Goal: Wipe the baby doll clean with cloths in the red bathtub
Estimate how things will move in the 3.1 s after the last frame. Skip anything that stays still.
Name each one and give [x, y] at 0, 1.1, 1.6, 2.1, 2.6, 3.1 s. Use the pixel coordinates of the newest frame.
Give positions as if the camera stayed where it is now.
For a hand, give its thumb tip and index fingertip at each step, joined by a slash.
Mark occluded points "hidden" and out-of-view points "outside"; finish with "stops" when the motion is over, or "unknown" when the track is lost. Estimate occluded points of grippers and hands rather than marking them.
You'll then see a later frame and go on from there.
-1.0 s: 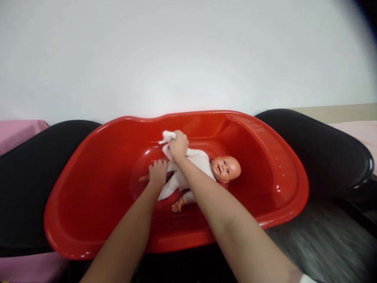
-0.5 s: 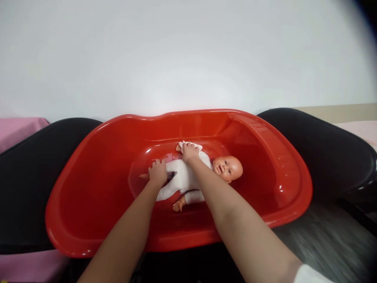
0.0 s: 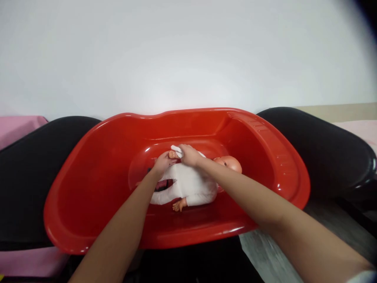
white patterned washcloth: [178, 151] [184, 158] [186, 136] [183, 163] [180, 167] [178, 163]
right hand: [179, 157]/[179, 152] [186, 153]/[185, 153] [201, 118]/[189, 117] [191, 148]/[190, 142] [181, 158]/[180, 156] [182, 154]/[179, 145]

